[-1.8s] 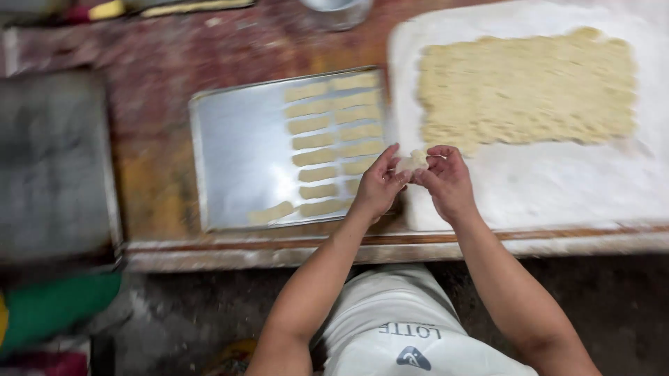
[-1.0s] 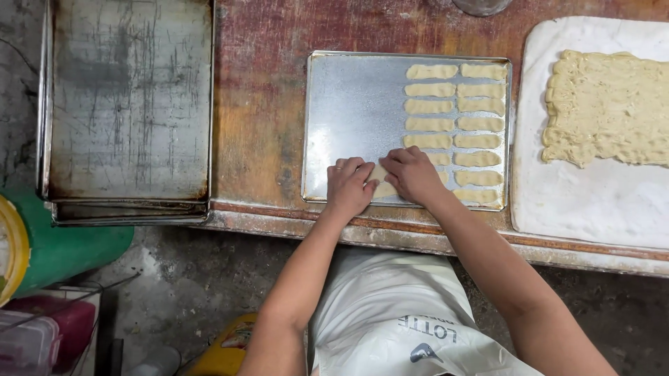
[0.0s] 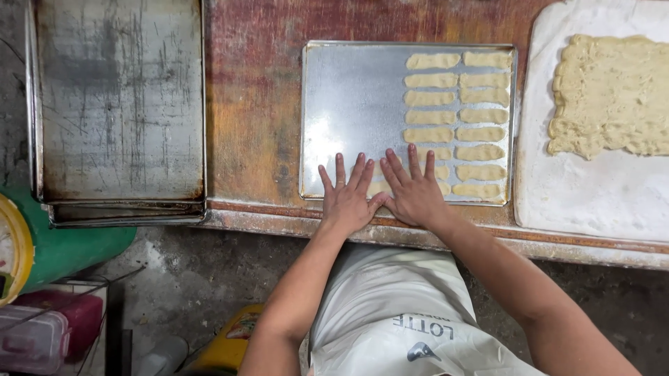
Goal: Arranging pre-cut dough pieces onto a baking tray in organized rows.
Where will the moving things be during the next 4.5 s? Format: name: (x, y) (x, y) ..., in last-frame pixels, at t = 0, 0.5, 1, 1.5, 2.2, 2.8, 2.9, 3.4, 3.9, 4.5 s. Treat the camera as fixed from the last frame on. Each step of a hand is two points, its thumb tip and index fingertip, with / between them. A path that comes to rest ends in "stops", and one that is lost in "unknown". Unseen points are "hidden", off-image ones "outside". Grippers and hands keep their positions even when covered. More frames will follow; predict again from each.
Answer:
dough strip: hidden hidden hidden (598, 198) (541, 157) (374, 143) (375, 147) stops
left hand: (390, 191)/(370, 165) (460, 163)/(455, 138) (568, 148)/(572, 137) (569, 143)/(574, 136) (534, 156)/(528, 140) (366, 154)/(361, 136) (371, 156)/(370, 140) (372, 153)/(369, 147) (391, 171)/(368, 147) (539, 142)/(547, 129)
right hand: (374, 195)/(382, 163) (531, 165)/(535, 153) (585, 155)/(584, 147) (609, 200)/(608, 196) (560, 160)/(563, 153) (399, 143)/(398, 134) (385, 149)/(382, 139) (381, 148)/(385, 149) (377, 176)/(383, 144) (538, 150)/(543, 139)

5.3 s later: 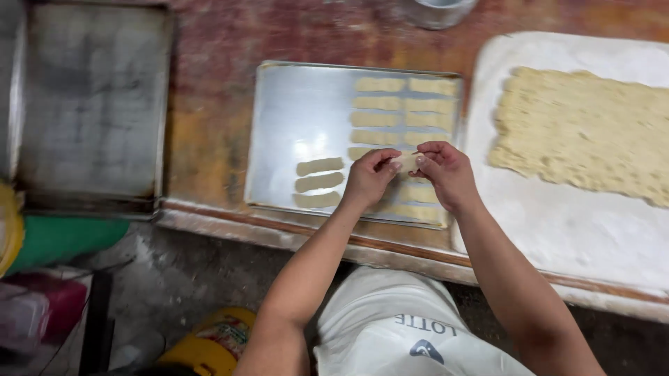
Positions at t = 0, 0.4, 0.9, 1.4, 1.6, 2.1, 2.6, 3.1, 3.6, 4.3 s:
dough strip: (408, 163) (322, 148) (320, 150) (316, 149) (322, 147) stops
dough strip: hidden hidden hidden hidden hidden hidden outside outside (608, 180) (325, 129)
left hand: (399, 166)/(399, 153) (305, 147)/(308, 138) (312, 151)/(310, 143) (316, 164)/(307, 144) (324, 166)/(312, 142) (589, 198)/(591, 182) (663, 200)/outside outside (597, 184)/(599, 163) (317, 124)/(319, 121)
right hand: (418, 160)/(420, 149) (333, 144)/(333, 137) (325, 151)/(326, 145) (315, 173)/(327, 145) (330, 178)/(333, 142) (629, 216)/(638, 208) (667, 201)/(663, 196) outside (610, 191)/(626, 166) (333, 128)/(333, 124)

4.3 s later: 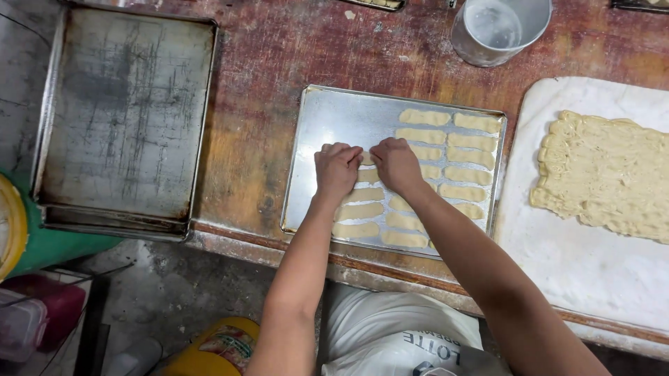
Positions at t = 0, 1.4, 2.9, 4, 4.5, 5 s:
dough strip: hidden hidden (621, 214) (365, 144) stops
left hand: (361, 155)/(362, 151) (477, 187)/(475, 155) (615, 216)/(619, 195) (377, 159)/(362, 136) (453, 174)/(441, 142) (655, 239)/(660, 225)
right hand: (373, 158)/(373, 153) (507, 209)/(518, 190) (648, 222)/(663, 205) (370, 168)/(372, 137) (481, 196)/(491, 174) outside

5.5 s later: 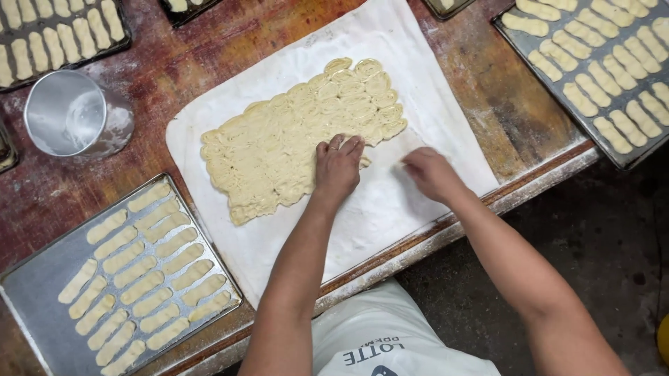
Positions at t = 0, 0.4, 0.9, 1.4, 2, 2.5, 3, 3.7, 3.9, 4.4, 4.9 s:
dough strip: (402, 165) (419, 166) (210, 211) (90, 254) (60, 267) stops
dough strip: hidden hidden hidden hidden hidden hidden hidden (432, 163) (414, 170) (217, 205) (56, 247)
left hand: (356, 158)/(363, 145) (396, 182)/(400, 172) (207, 220)/(198, 207) (69, 266)/(74, 259) (50, 288)/(43, 270) (85, 275)/(54, 261) (334, 179)/(334, 163) (366, 178)/(370, 161) (377, 187)/(379, 174) (225, 208)/(219, 197) (59, 253)/(59, 245)
right hand: (407, 169)/(404, 164) (421, 172)/(422, 168) (213, 215)/(205, 203) (86, 251)/(86, 247) (77, 283)/(68, 255) (121, 275)/(103, 240) (362, 169)/(360, 164) (431, 163)/(432, 157) (406, 181)/(408, 181) (229, 204)/(225, 185) (67, 242)/(68, 236)

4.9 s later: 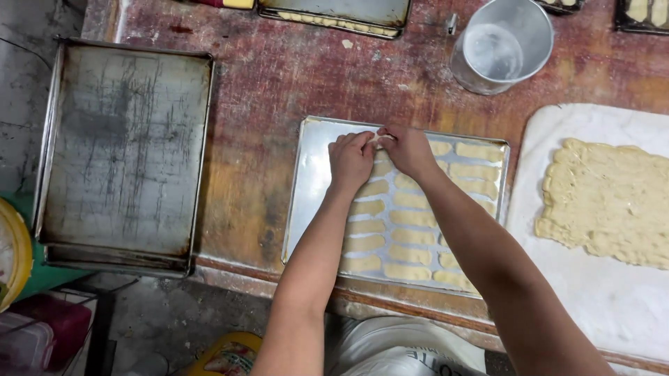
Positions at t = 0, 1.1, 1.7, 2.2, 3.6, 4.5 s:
dough strip: hidden hidden hidden (644, 240) (446, 236) (314, 236)
left hand: (372, 143)/(373, 136) (369, 153)/(353, 127) (619, 252)/(619, 236) outside/(666, 240) (447, 241)/(443, 234) (306, 248)/(305, 241)
right hand: (379, 138)/(379, 132) (398, 160)/(409, 123) (660, 280)/(665, 271) (661, 247)/(657, 241) (464, 250)/(462, 228) (314, 242)/(313, 236)

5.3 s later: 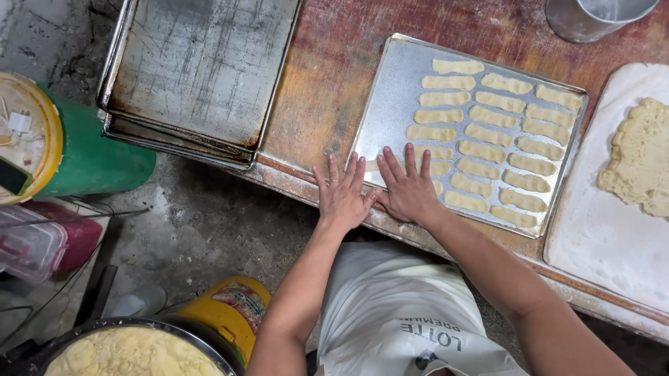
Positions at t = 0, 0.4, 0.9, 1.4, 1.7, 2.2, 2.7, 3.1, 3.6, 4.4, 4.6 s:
dough strip: hidden hidden hidden outside outside (658, 210) (390, 146) (372, 145) (374, 150) (384, 147) (384, 147)
left hand: (381, 187)/(361, 161) (471, 190)/(462, 158) outside outside outside (645, 210)/(646, 199) (386, 151)/(387, 138) (368, 148)/(367, 137) (394, 162)/(375, 138) (633, 204)/(638, 194) (658, 209)/(663, 202)
right hand: (371, 191)/(379, 159) (476, 192)/(495, 161) outside outside outside outside (394, 148)/(393, 138) (380, 143)/(379, 134) (377, 169)/(373, 140) outside (652, 210)/(652, 203)

